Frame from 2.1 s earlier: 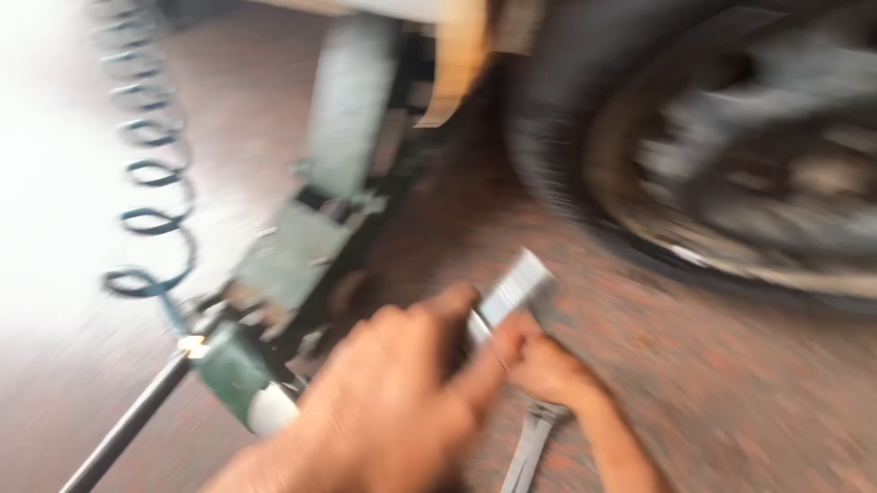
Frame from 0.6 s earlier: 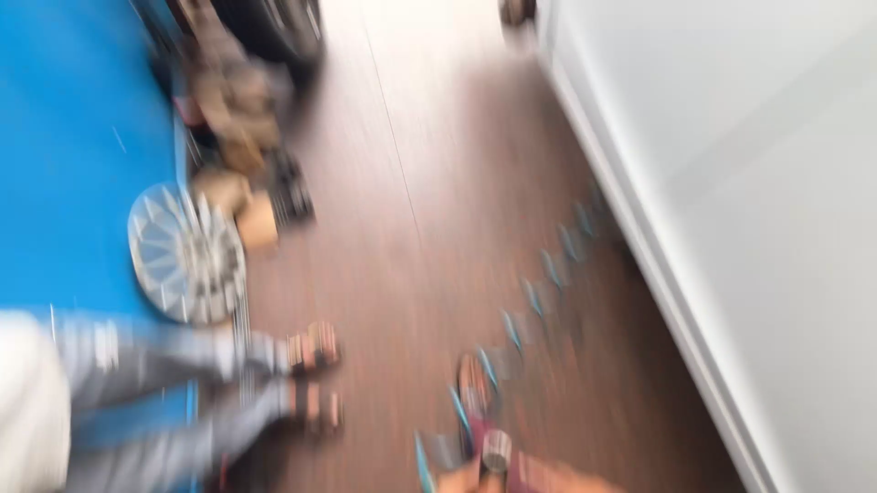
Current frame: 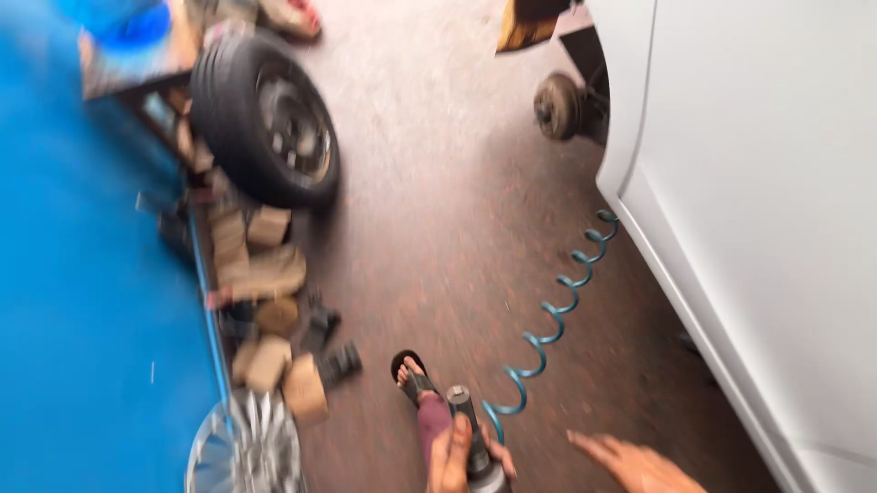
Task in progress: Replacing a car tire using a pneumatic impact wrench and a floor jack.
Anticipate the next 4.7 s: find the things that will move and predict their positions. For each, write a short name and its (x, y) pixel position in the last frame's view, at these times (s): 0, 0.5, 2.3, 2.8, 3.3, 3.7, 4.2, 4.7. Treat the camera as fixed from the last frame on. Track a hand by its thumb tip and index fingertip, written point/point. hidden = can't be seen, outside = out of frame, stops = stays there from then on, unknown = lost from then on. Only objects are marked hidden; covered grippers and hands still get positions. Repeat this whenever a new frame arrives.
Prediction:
pneumatic impact wrench: (476, 449) (344, 102) (422, 87) (421, 105) (422, 90) stops
car tire on steel rim: (267, 123) (267, 123) (267, 123) (282, 106) (302, 85) (322, 62) (385, 92) (460, 84)
left hand: (457, 421)/(482, 438) (420, 134)/(415, 154) (427, 120)/(426, 117) (431, 133)/(435, 125) (339, 93)/(343, 103) (298, 58)/(335, 77) (384, 117)/(411, 125) (490, 95)/(506, 106)
right hand: (596, 481)/(574, 430) (445, 193)/(453, 183) (236, 132)/(240, 143) unknown

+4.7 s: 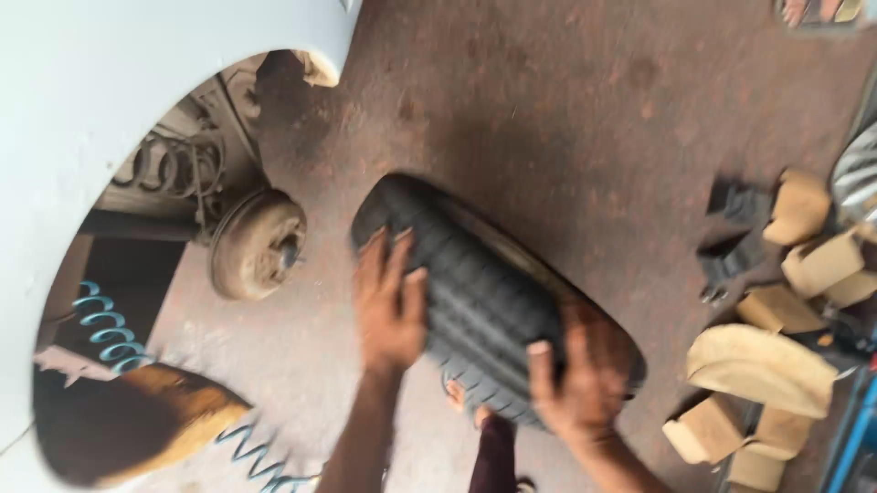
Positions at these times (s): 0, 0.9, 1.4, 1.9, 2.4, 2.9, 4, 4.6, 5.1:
car tire on steel rim: (493, 301) (391, 329) (310, 274) (341, 275) (315, 255) (297, 243) (318, 238) (327, 216) (307, 236)
left hand: (418, 267)/(406, 227) (302, 453)/(297, 455) (187, 369)/(199, 379) (264, 380)/(247, 382) (263, 414)/(261, 390) (242, 409)/(238, 378) (257, 415)/(283, 407) (159, 390)/(150, 388) (166, 264)/(170, 285)
right hand: (542, 330)/(575, 289) (390, 269)/(392, 208) (294, 165)/(312, 126) (290, 155)/(304, 148) (382, 140)/(386, 131) (396, 141)/(386, 144) (430, 126)/(421, 135) (430, 126)/(418, 141) (407, 166)/(396, 184)

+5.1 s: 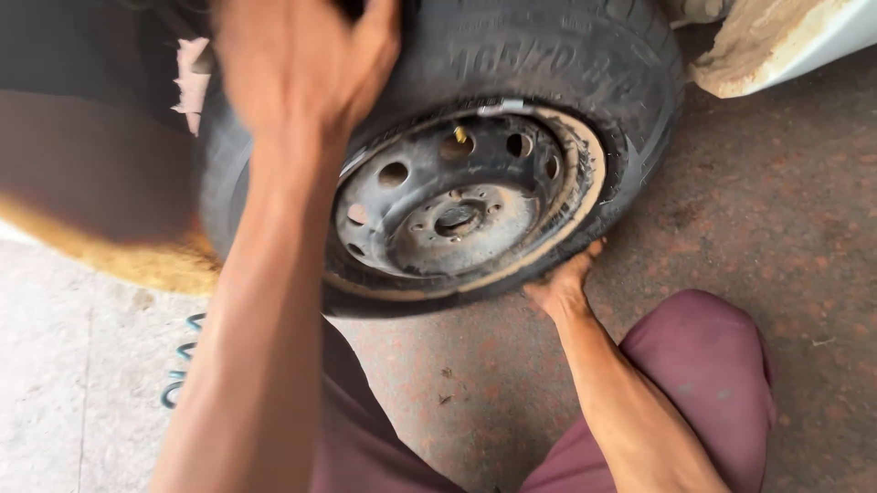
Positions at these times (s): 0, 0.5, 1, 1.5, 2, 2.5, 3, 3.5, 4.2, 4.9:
car tire on steel rim: (445, 171) (446, 173) (453, 196) (417, 205) hidden hidden hidden (349, 179) (362, 184) (364, 194)
metal lug nut: hidden hidden hidden hidden hidden hidden hidden hidden (430, 285) (406, 221)
bunch of metal lug nuts: hidden hidden hidden hidden hidden outside outside (487, 376) (351, 363) (351, 363)
left hand: (386, 6)/(342, 32) outside (402, 139)/(308, 77) (487, 296)/(390, 332) (715, 469)/(658, 381) outside/(650, 439) (646, 400)/(603, 333) (397, 287)/(301, 299) (414, 271)/(313, 308) (412, 277)/(302, 307)
right hand: (611, 240)/(558, 233) (614, 248)/(557, 244) (611, 267)/(560, 273) (592, 264)/(570, 272) outside outside outside (478, 377)/(489, 369) (425, 302)/(424, 277) (402, 229)/(408, 212)

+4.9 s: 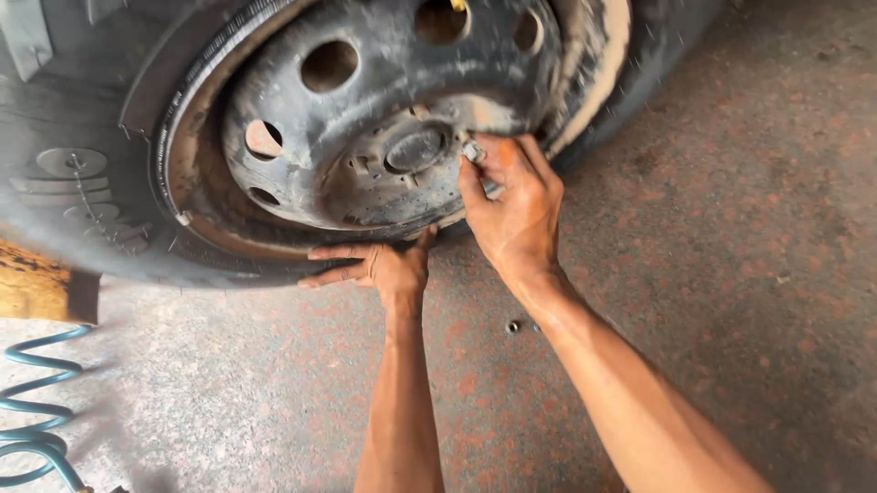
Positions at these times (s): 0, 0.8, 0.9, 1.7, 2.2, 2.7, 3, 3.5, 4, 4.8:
metal lug nut: (471, 152) (418, 197) (413, 198) (394, 198) (400, 192) (403, 191) (394, 189) (399, 193) (390, 190) (386, 192)
left hand: (433, 222)/(305, 270) (374, 228)/(324, 264) (379, 224)/(325, 264) (394, 241)/(389, 246) (403, 225)/(321, 264) (378, 222)/(270, 243) (372, 221)/(271, 229) (367, 224)/(275, 221) (357, 230)/(271, 225) (367, 228)/(268, 227)
right hand: (465, 163)/(475, 141) (417, 210)/(432, 196) (412, 211)/(429, 195) (423, 197)/(385, 220) (407, 187)/(404, 197) (416, 188)/(405, 191) (406, 185)/(399, 191) (427, 181)/(387, 203) (418, 195)/(389, 213) (408, 186)/(385, 200)

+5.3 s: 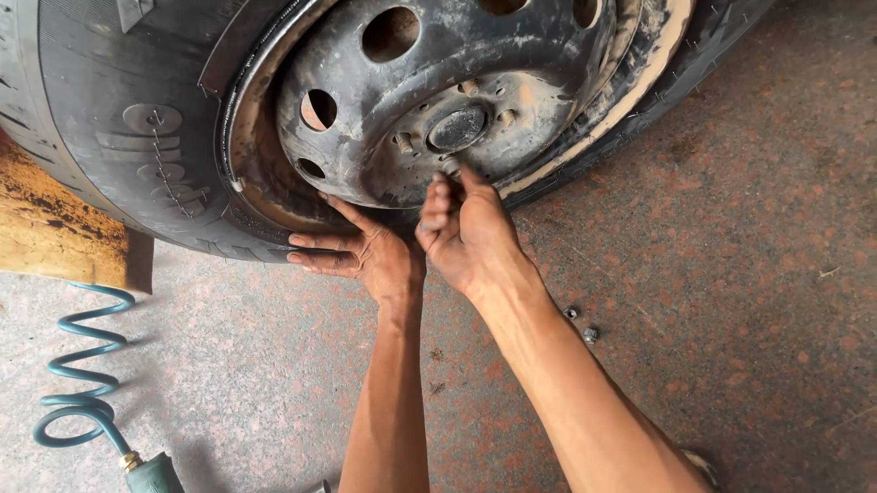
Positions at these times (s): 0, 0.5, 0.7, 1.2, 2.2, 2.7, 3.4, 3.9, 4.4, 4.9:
car tire on steel rim: (414, 104) (416, 106) (416, 104) (443, 102) (437, 48) (439, 14) (395, 14) (378, 24) (384, 27) (388, 29)
metal lug nut: (449, 167) (451, 167) (452, 166) (477, 162) hidden hidden hidden hidden hidden hidden
metal lug nut: (571, 312) (571, 312) (571, 312) (571, 312) (494, 111) (476, 126) (442, 117) (445, 133) (455, 107) (445, 127)
left hand: (405, 212)/(321, 202) (395, 214)/(325, 203) (405, 213)/(325, 203) (445, 187)/(376, 138) outside outside outside outside outside outside
right hand: (461, 165)/(442, 183) (465, 169)/(443, 181) (466, 162)/(443, 178) (571, 278)/(569, 267) (467, 128)/(491, 93) (459, 144)/(477, 119) (437, 126)/(457, 126) (438, 124)/(461, 114) (463, 105)/(440, 165) (434, 118)/(457, 116)

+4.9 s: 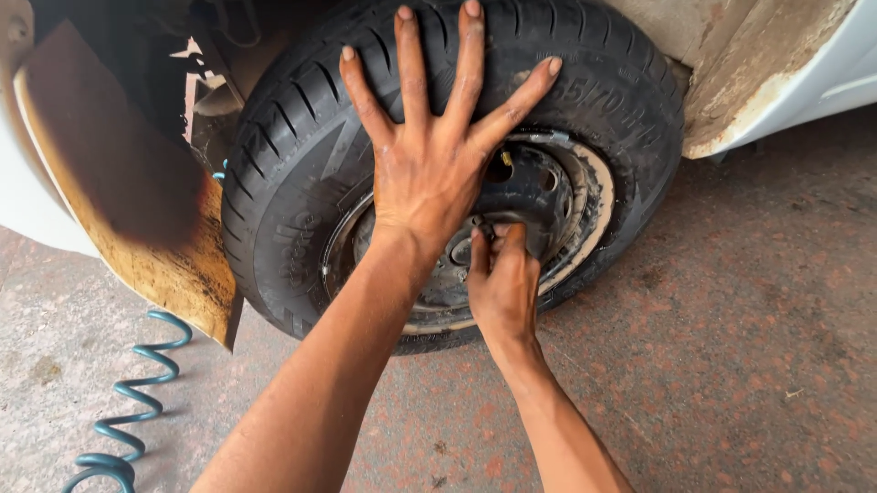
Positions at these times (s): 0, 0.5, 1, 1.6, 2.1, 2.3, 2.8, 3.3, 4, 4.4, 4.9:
left hand: (441, 119)/(552, 75) (454, 115)/(552, 66) (455, 121)/(559, 67) (448, 126)/(558, 72) (453, 135)/(557, 66) (456, 136)/(555, 71) (456, 139)/(552, 75) (461, 139)/(552, 70) stops
right hand: (476, 228)/(488, 229) (478, 227)/(485, 251) (487, 229)/(486, 237) (488, 233)/(487, 269) (489, 227)/(488, 254) (479, 230)/(499, 232) (476, 234)/(503, 232) (472, 234)/(502, 227) (480, 234)/(491, 246) (472, 239)/(492, 237) (560, 367)/(562, 366)

